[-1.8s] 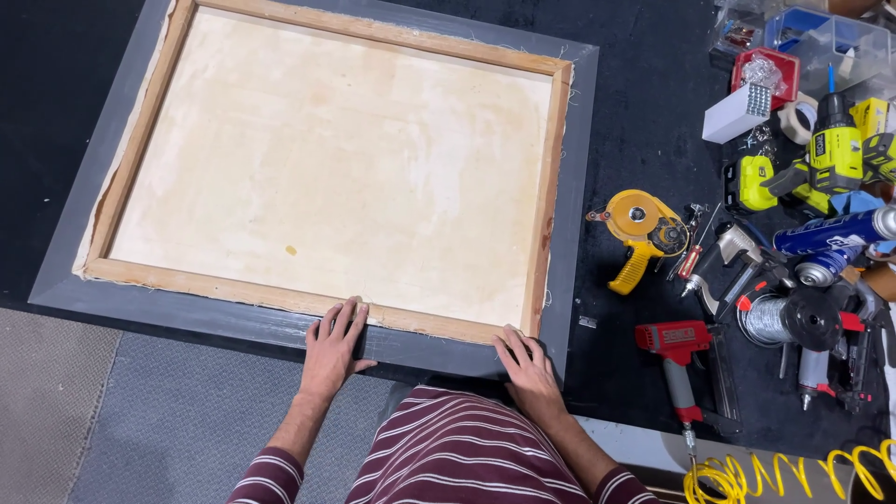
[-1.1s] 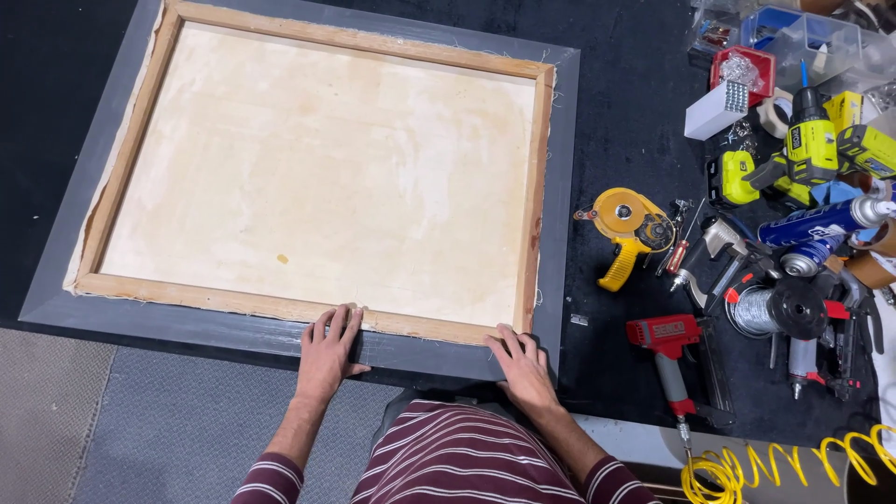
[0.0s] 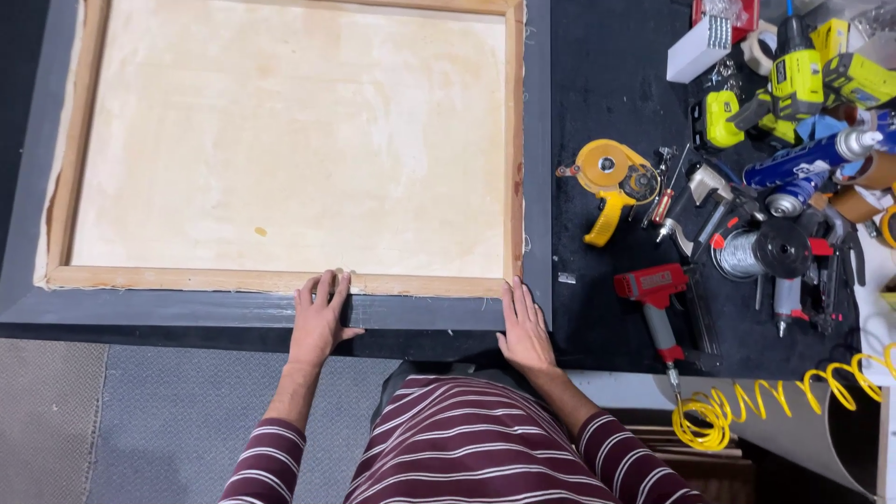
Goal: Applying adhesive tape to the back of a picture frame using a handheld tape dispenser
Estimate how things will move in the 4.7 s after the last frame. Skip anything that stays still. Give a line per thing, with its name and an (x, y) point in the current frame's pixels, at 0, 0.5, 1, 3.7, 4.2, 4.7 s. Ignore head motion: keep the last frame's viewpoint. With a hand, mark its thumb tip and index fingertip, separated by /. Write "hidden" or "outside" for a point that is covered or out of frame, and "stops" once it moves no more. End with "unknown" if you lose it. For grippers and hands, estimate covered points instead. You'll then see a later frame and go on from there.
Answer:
gray picture frame with canvas: (291, 137) (368, 167) stops
right hand: (499, 335)/(503, 288) (510, 353)/(515, 309) (631, 336)/(629, 320) outside unknown

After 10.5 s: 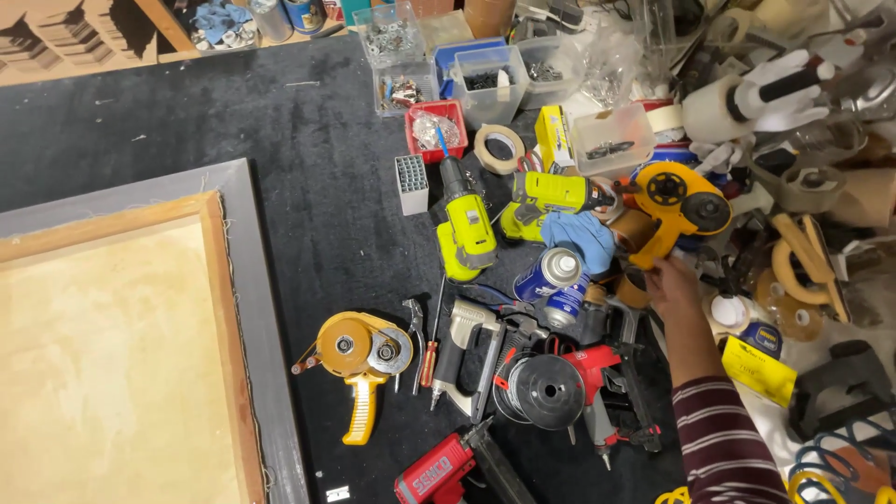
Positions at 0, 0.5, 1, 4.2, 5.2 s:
yellow tape dispenser gun: (361, 356) (361, 356) (361, 356) (268, 263) (300, 390)
right hand: (655, 256)/(657, 250) (667, 302)/(678, 297) (460, 451)/(465, 428) (220, 310)/(242, 302) (250, 449)/(267, 434)

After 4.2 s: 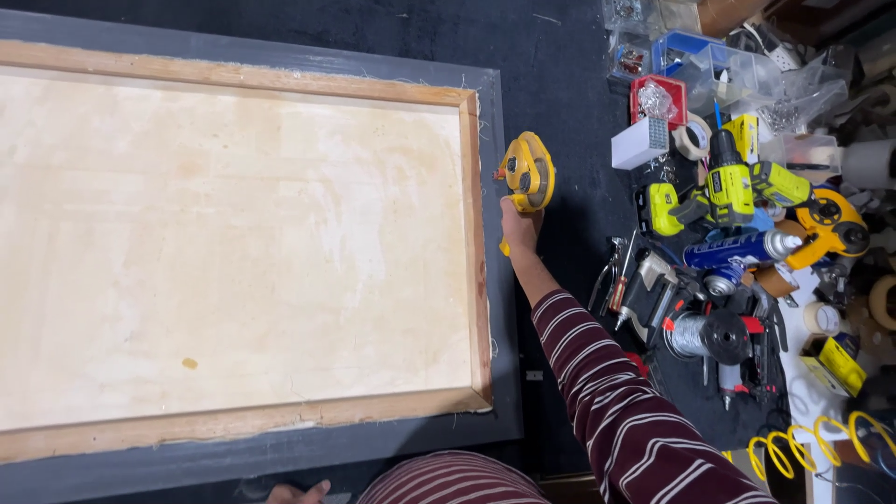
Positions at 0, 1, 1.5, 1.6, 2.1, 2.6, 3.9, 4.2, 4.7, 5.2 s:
yellow tape dispenser gun: (526, 176) (532, 295) (539, 317) (539, 319) (538, 349) (540, 364) (551, 441) (563, 447) (597, 485) outside
right hand: (504, 203)/(517, 202) (510, 325)/(519, 318) (509, 350)/(531, 342) (508, 353)/(531, 346) (513, 384)/(523, 384) (511, 396)/(515, 406) (520, 464)/(522, 480) (529, 471)/(533, 484) outside outside

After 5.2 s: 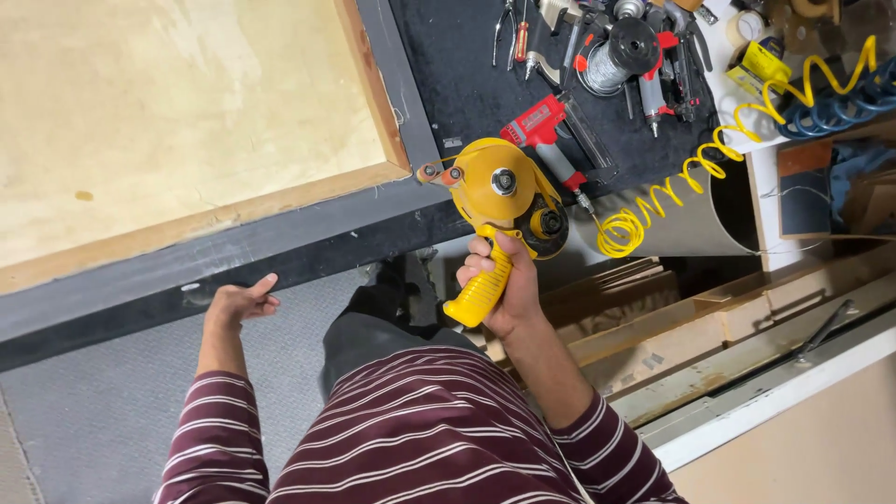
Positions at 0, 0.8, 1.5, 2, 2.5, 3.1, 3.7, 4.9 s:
yellow tape dispenser gun: (504, 204) (488, 200) (486, 128) outside outside outside (422, 40) (532, 72)
left hand: (274, 272)/(275, 299) (265, 277)/(280, 296) (204, 288)/(238, 291) (203, 278)/(232, 289) (201, 280)/(230, 292) (217, 285)/(240, 293) (216, 281)/(243, 290) (209, 281)/(238, 290)
right hand: (496, 235)/(490, 239) (510, 247)/(478, 231) (450, 159)/(457, 168) outside outside (384, 38)/(385, 42) (406, 84)/(409, 95) (488, 132)/(486, 111)

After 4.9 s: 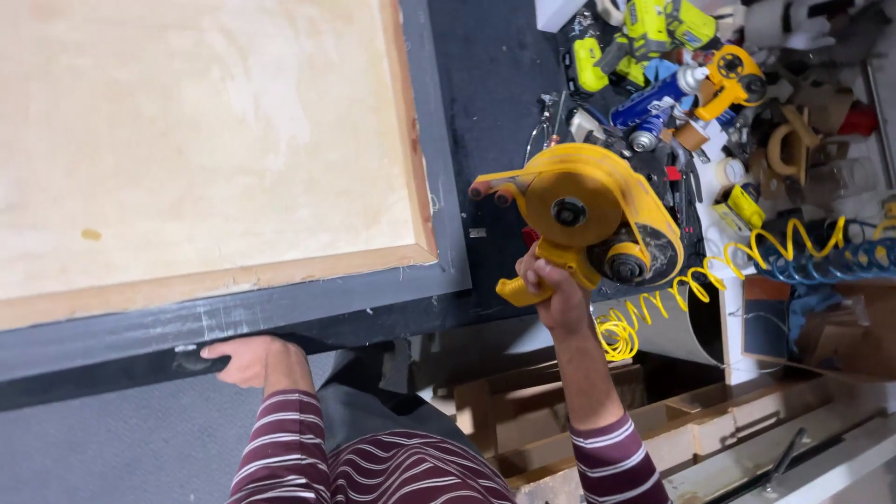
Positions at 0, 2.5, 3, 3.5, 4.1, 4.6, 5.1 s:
yellow tape dispenser gun: (588, 221) (459, 217) (453, 214) (430, 215) (474, 208) (484, 258) (444, 276)
left hand: (205, 349)/(229, 357) (350, 200)/(375, 219) (351, 199)/(372, 218) (352, 209)/(368, 219) (351, 211)/(368, 206) (404, 276)/(404, 276) (397, 314)/(400, 311)

